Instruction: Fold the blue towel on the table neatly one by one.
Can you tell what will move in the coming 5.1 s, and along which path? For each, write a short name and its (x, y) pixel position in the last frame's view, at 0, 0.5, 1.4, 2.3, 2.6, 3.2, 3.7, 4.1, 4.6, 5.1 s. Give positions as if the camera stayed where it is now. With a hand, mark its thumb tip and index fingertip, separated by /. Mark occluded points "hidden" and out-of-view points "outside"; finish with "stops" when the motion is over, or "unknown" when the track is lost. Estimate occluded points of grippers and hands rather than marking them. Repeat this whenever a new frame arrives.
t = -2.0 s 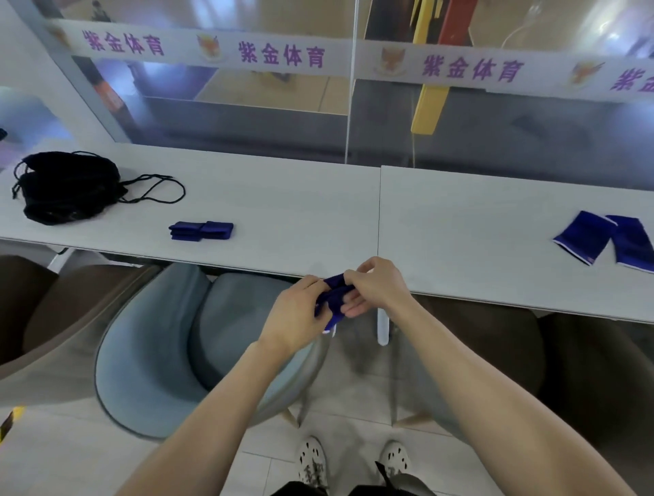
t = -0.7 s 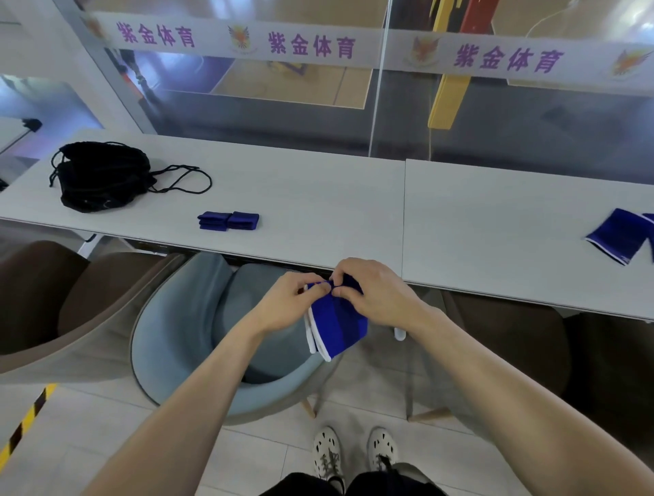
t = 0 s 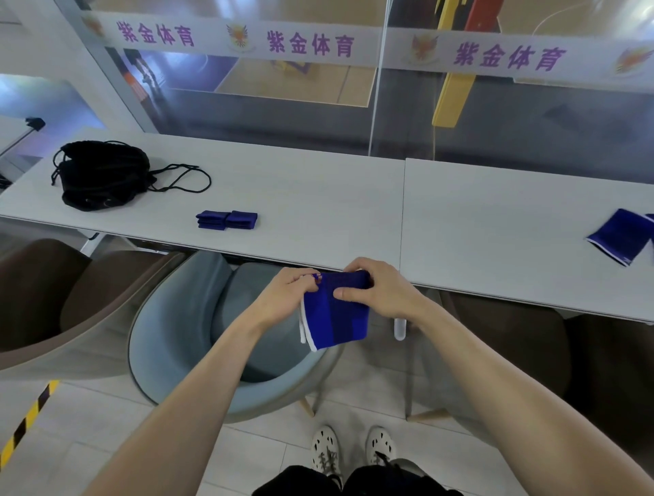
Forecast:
folded blue towel with white trim: (335, 310) (351, 300) (393, 247) (393, 170) (372, 156) (369, 160) (321, 176) (298, 165) (293, 198) (292, 193)
left hand: (314, 288)/(314, 297) (319, 285)/(325, 289) (338, 268)/(325, 248) (373, 218)/(368, 214) (357, 196)/(362, 196) (346, 207)/(340, 194) (308, 216)/(294, 204) (291, 207)/(279, 198) (286, 249)/(287, 233) (283, 248)/(292, 240)
right hand: (336, 291)/(343, 275) (346, 285)/(355, 276) (377, 288)/(395, 240) (385, 210)/(387, 207) (373, 202)/(376, 201) (376, 195)/(374, 192) (324, 211)/(329, 213) (310, 205)/(319, 197) (311, 258)/(307, 240) (341, 248)/(343, 248)

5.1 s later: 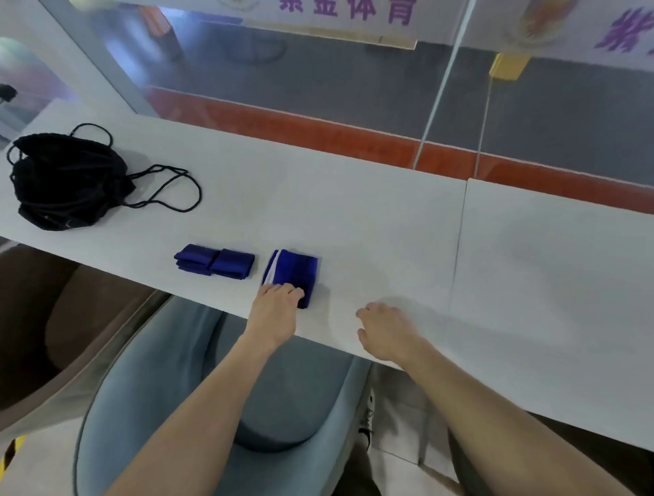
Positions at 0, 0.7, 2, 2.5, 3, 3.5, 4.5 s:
folded blue towel with white trim: (292, 274) (411, 411) hidden hidden hidden hidden hidden
left hand: (283, 314)/(297, 299) outside/(607, 488) outside outside outside outside outside
right hand: (362, 326)/(365, 318) outside outside outside outside outside outside

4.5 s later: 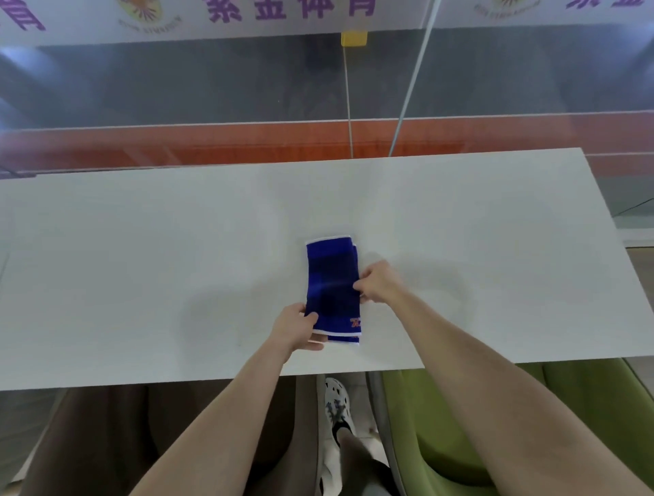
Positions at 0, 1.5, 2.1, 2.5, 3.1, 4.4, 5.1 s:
blue towel with white trim: (333, 285) (338, 295) (339, 293) (340, 299) (341, 296) outside outside
blue towel with white trim: (344, 339) (340, 346) (340, 334) (340, 338) (345, 247) hidden hidden
left hand: (314, 314)/(317, 309) (308, 325)/(303, 321) (318, 249)/(320, 247) (320, 257)/(320, 257) (319, 277)/(323, 267) (92, 481)/outside (97, 464)/(93, 470)
right hand: (361, 289)/(359, 290) (362, 312)/(366, 311) (359, 262)/(365, 267) (360, 272)/(364, 276) (349, 269)/(357, 250) (157, 456)/(158, 444) (167, 457)/(168, 438)

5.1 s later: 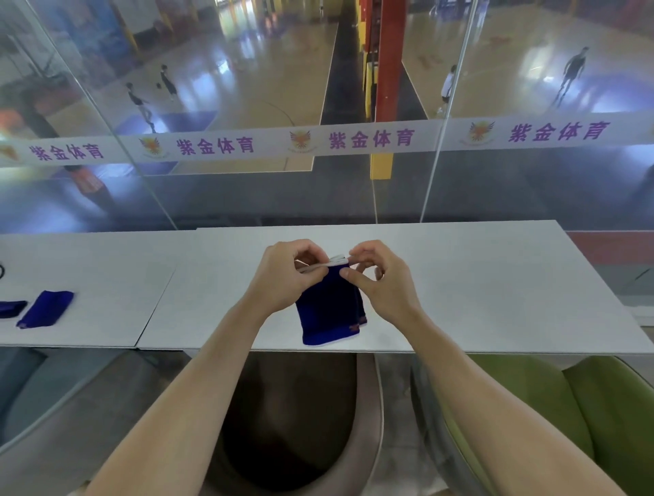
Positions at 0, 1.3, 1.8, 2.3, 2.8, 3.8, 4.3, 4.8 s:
blue towel with white trim: (331, 304) (361, 291) (355, 294) (350, 307) (348, 307) (327, 313) (329, 302) (317, 339)
blue towel with white trim: (332, 262) (336, 266) (332, 270) (329, 276) (327, 274) (323, 276) hidden hidden
left hand: (323, 265)/(326, 261) (319, 285)/(321, 278) (321, 286)/(321, 276) (314, 279)/(319, 282) (313, 286)/(313, 282) (306, 282)/(302, 261) (311, 283)/(324, 281) (298, 345)/(292, 303)
right hand: (347, 268)/(351, 255) (357, 256)/(358, 253) (356, 262)/(357, 258) (357, 269)/(358, 263) (353, 270)/(353, 265) (345, 279)/(343, 272) (353, 293)/(346, 285) (332, 322)/(343, 289)

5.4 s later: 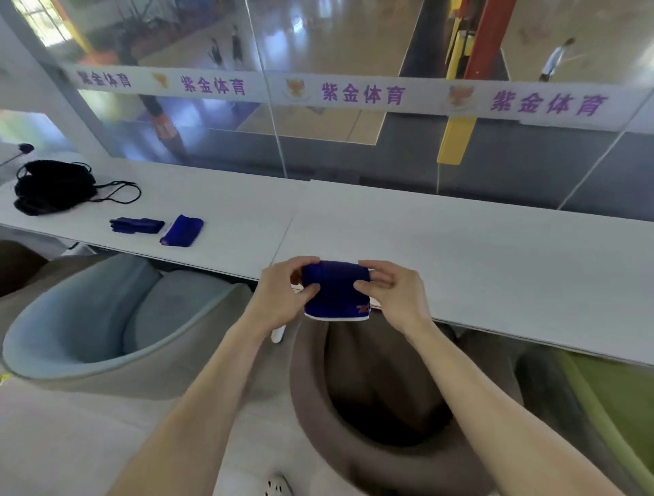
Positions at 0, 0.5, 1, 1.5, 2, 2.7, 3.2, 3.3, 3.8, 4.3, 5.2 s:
blue towel with white trim: (336, 290) (212, 269) (204, 234) (196, 230) (192, 209) (206, 234) (225, 238) (225, 239) (216, 237) stops
blue towel with white trim: hidden (208, 300) (198, 256) (184, 245) (190, 224) (190, 243) (212, 234) (212, 235) (204, 233) stops
left hand: (315, 287)/(320, 262) (196, 241)/(195, 251) (179, 225)/(177, 225) (182, 227)/(179, 226) (187, 231)/(189, 219) (193, 219)/(197, 220) (211, 240)/(209, 235) (210, 249)/(209, 240) (198, 247)/(199, 241) (175, 247)/(180, 244) (3, 295)/(17, 284)
right hand: (357, 282)/(361, 263) (220, 280)/(229, 270) (205, 245)/(215, 242) (209, 237)/(222, 231) (190, 209)/(197, 221) (219, 236)/(220, 239) (227, 246)/(241, 241) (227, 245)/(241, 231) (220, 243)/(231, 228) (226, 239)/(235, 237) (58, 286)/(82, 278)

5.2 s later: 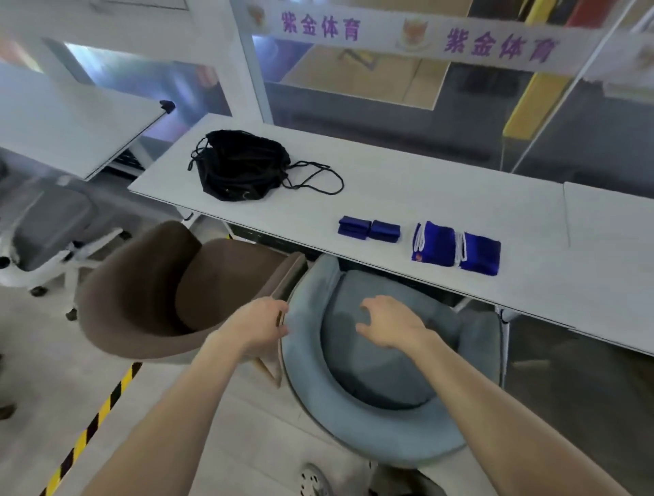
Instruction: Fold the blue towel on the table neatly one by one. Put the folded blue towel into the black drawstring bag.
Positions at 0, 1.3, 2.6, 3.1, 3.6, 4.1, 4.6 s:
small folded blue towel: (354, 227) (354, 227) (354, 227) (354, 227) (352, 237) (344, 211) (379, 169)
small folded blue towel: (384, 231) (384, 231) (384, 231) (384, 231) (381, 235) (387, 226) (396, 172)
black drawstring bag: (241, 165) (241, 165) (319, 164) (376, 168) (376, 160) stops
left hand: (289, 327)/(286, 309) (322, 216)/(325, 215) (304, 182)/(304, 177) (352, 190)/(355, 190) (351, 241)/(349, 228) (347, 213)/(340, 207) (378, 174)/(376, 171)
right hand: (358, 323)/(367, 309) (356, 216)/(360, 220) (367, 181)/(373, 168) (418, 197)/(446, 199) (391, 242)/(397, 227) (391, 232)/(397, 232) (401, 172)/(406, 170)

